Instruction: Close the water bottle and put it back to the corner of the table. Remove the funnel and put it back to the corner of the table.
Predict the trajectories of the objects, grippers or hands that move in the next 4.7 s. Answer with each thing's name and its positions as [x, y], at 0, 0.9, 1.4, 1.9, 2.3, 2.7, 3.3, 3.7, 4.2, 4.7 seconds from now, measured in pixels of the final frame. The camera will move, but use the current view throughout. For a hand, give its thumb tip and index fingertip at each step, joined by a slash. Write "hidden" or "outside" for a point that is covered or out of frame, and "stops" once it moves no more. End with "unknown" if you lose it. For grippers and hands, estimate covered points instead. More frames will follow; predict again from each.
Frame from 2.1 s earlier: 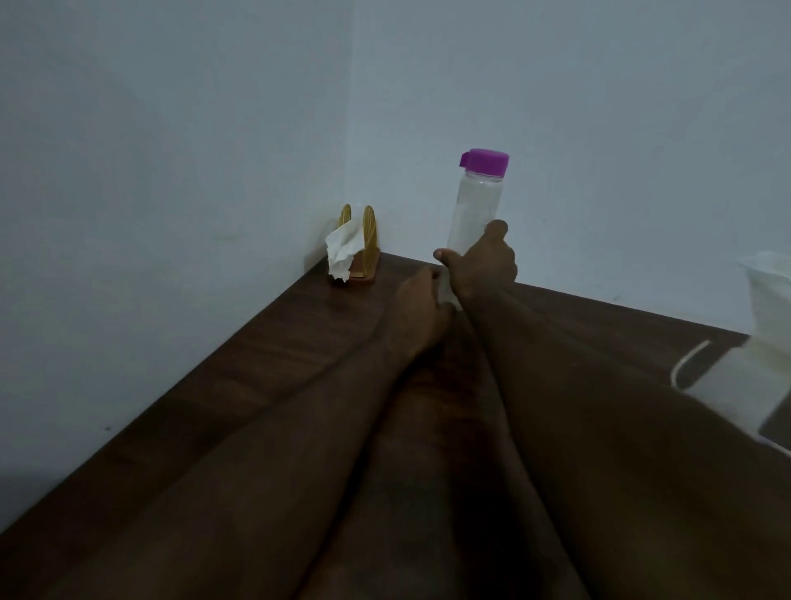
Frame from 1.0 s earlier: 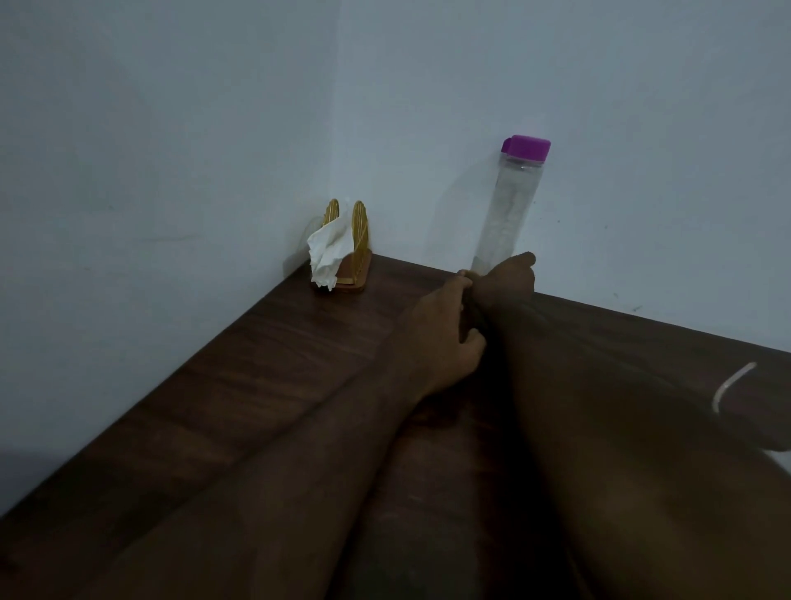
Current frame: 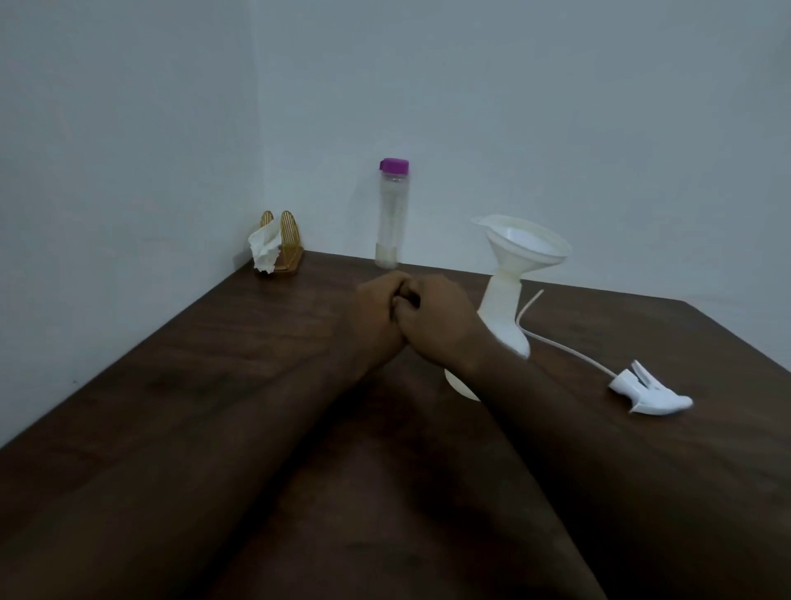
white plastic funnel: [522, 245] [522, 245] [512, 239] [516, 240] [519, 239] [532, 230] [542, 227] [535, 234] [516, 236] [515, 235]
left hand: [416, 314]/[419, 291] [473, 198]/[474, 231] [522, 242]/[529, 282] [464, 276]/[467, 274] [527, 325]/[494, 294] [511, 338]/[476, 304] [496, 341]/[471, 301] [495, 342]/[468, 302] [496, 343]/[470, 299] [501, 346]/[470, 302]
right hand: [400, 298]/[397, 312] [574, 195]/[555, 229] [564, 229]/[569, 253] [518, 239]/[512, 285] [579, 241]/[574, 256] [588, 237]/[595, 250] [597, 240]/[604, 255] [593, 241]/[595, 258] [576, 242]/[549, 247] [575, 239]/[544, 250]

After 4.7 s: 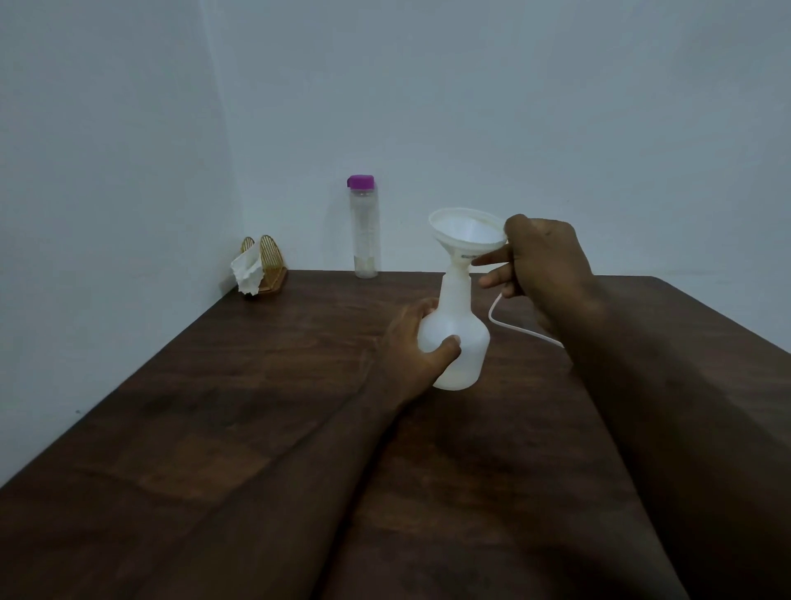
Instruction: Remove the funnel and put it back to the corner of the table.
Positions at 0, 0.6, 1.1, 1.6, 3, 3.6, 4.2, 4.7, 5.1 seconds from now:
white plastic funnel: [466, 234] [462, 238] [462, 238] [465, 240] [461, 243] [454, 243] [489, 220] [481, 226] [507, 192]
left hand: [463, 337]/[435, 300] [469, 321]/[433, 297] [471, 323]/[432, 295] [470, 324]/[433, 299] [468, 325]/[432, 299] [466, 323]/[431, 298] [464, 324]/[430, 297] [466, 324]/[430, 298] [422, 295]/[409, 289]
right hand: [510, 232]/[488, 245] [511, 230]/[488, 241] [509, 231]/[493, 249] [514, 236]/[492, 245] [504, 233]/[488, 248] [496, 234]/[486, 255] [528, 228]/[528, 243] [524, 232]/[523, 247] [562, 188]/[552, 210]

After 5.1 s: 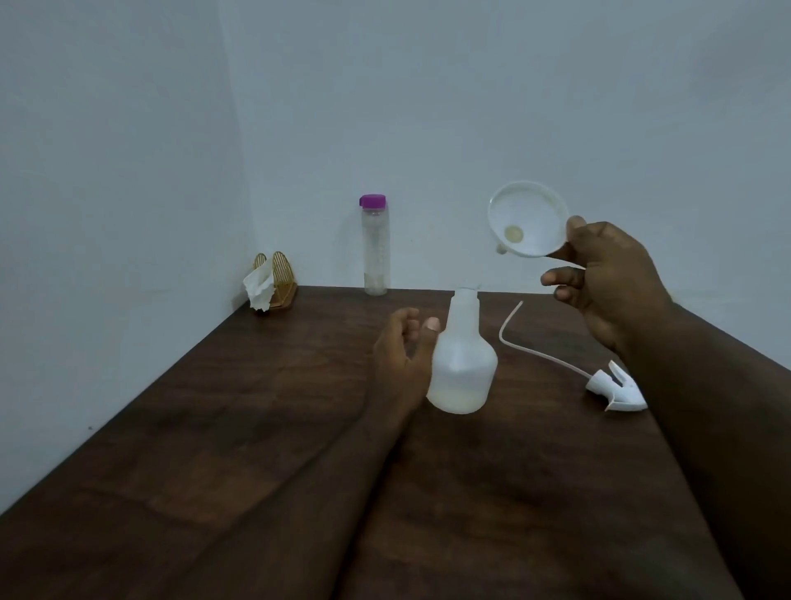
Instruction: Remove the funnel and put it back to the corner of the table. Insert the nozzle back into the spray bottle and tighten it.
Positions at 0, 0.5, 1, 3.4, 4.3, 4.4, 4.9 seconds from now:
white plastic funnel: [525, 221] [460, 258] [407, 259] [416, 290] stops
white trigger spray nozzle with tube: [619, 390] hidden hidden hidden [622, 360] [639, 343] [699, 355]
left hand: [434, 317]/[421, 310] [389, 311]/[394, 312] [404, 326]/[402, 315] [405, 325]/[406, 325] [539, 385]/[525, 388] [532, 354]/[527, 342] [464, 300]/[444, 254]
right hand: [577, 215]/[567, 237] [490, 264]/[488, 270] [440, 265]/[442, 271] [494, 346]/[492, 348] [592, 353]/[583, 344] [611, 334]/[600, 326] [628, 284]/[630, 299]

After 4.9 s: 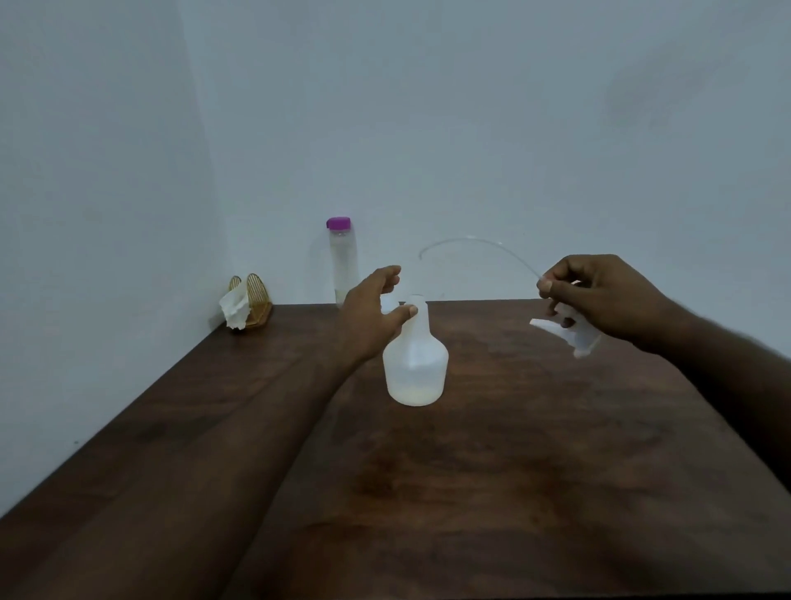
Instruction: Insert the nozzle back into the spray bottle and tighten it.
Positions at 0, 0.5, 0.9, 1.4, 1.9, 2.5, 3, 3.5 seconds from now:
white trigger spray nozzle with tube: [576, 330] [582, 359] [588, 366] [583, 371] [527, 347] [444, 247] [416, 244] [409, 277]
left hand: [414, 305]/[396, 266] [423, 309]/[406, 278] [425, 308]/[418, 285] [425, 307]/[415, 280] [428, 313]/[400, 276] [430, 331]/[403, 297] [427, 331]/[401, 301] [426, 333]/[401, 310]
right hand: [541, 282]/[545, 294] [543, 307]/[544, 324] [551, 308]/[552, 327] [543, 318]/[548, 334] [475, 302]/[482, 295] [465, 237]/[430, 239] [405, 262]/[414, 255] [405, 295]/[403, 288]

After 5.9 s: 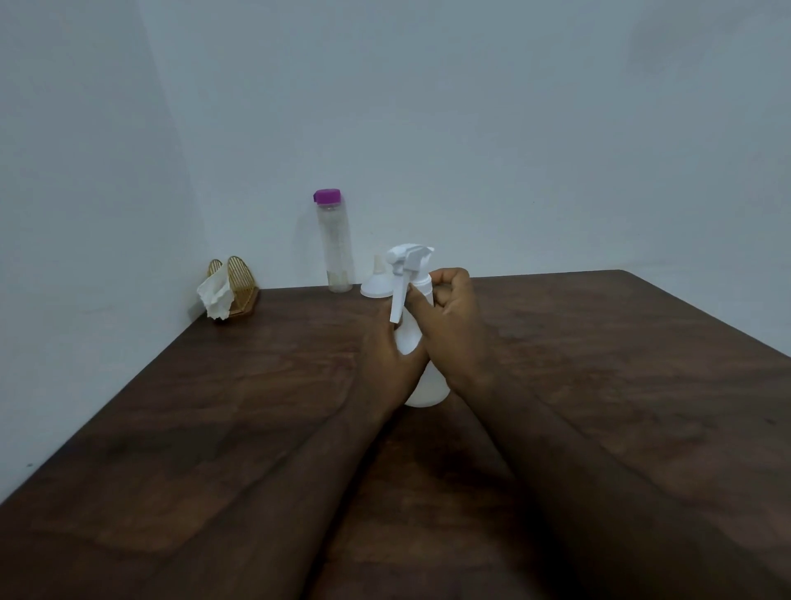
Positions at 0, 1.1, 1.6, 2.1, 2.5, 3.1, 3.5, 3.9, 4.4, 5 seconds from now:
white trigger spray nozzle with tube: [410, 265] [403, 250] stops
left hand: [426, 338]/[412, 331] [439, 329]/[407, 301] [446, 329]/[384, 287] [445, 323]/[382, 286] [434, 322]/[373, 274] [444, 322]/[373, 273] [437, 326]/[372, 275] [444, 322]/[373, 276] [438, 326]/[373, 275] [438, 325]/[369, 274]
right hand: [405, 283]/[423, 279] [420, 237]/[429, 253] [408, 283]/[407, 278] [403, 285]/[414, 278] [405, 286]/[404, 284] [392, 284]/[411, 278] [395, 293]/[410, 273] [395, 286]/[415, 262] [415, 277]/[402, 263] [416, 282]/[407, 270]

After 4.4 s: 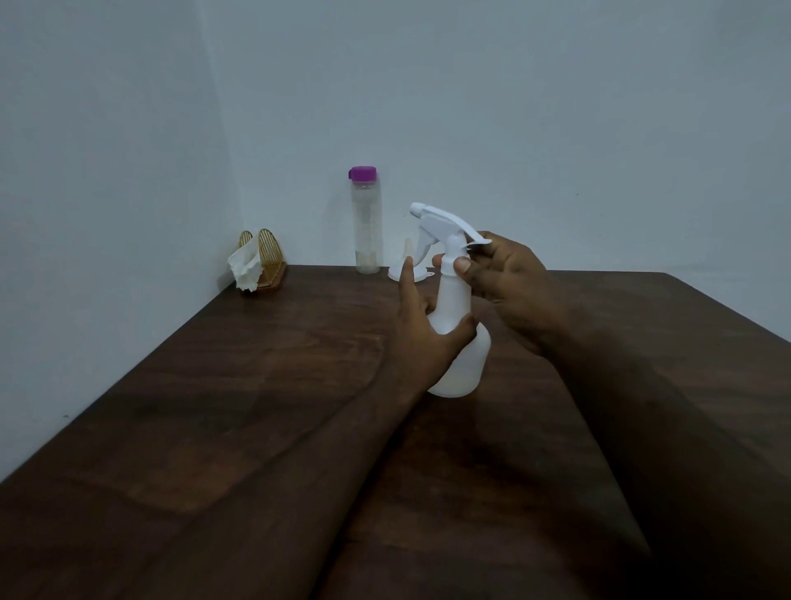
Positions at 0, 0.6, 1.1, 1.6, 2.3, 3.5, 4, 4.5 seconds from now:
right hand: [456, 261]/[444, 246] [458, 266]/[450, 253] [453, 273]/[451, 255] [457, 268]/[462, 261] [453, 265]/[452, 255] [441, 283]/[458, 268] [452, 271]/[457, 262] [455, 270]/[455, 257]

